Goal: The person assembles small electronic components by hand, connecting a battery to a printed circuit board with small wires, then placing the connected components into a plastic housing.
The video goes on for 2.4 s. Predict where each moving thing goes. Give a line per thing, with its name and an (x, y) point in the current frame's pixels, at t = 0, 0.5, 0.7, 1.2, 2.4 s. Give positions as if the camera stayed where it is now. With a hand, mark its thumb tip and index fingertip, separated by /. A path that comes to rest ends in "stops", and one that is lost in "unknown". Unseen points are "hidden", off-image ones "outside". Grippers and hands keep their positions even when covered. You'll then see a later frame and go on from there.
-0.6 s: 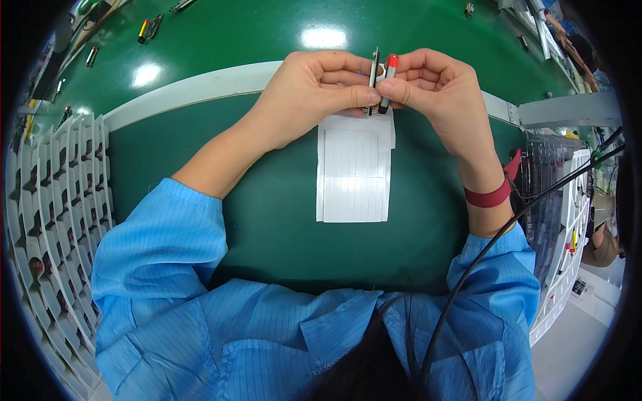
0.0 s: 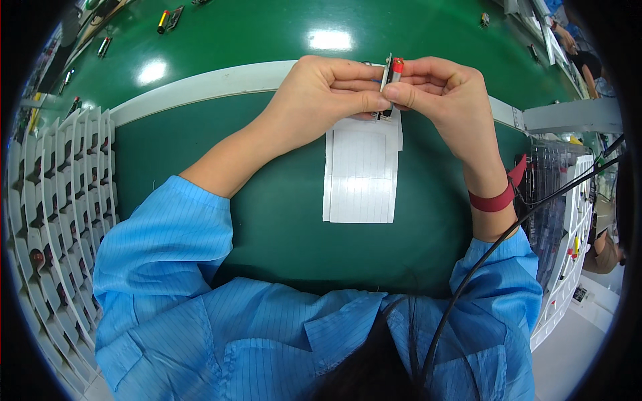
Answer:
circuit board with red-capped grey battery: (391, 84) (388, 81) (385, 82) (445, 38) (462, 41)
circuit board with yellow battery: hidden hidden hidden outside (381, 93)
left hand: (385, 99)/(390, 76) (386, 112)/(389, 83) (383, 103)/(388, 77) outside (358, 78)/(364, 62)
right hand: (391, 86)/(393, 73) (388, 84)/(389, 64) (405, 74)/(396, 59) (463, 32)/(458, 31) (418, 70)/(409, 64)

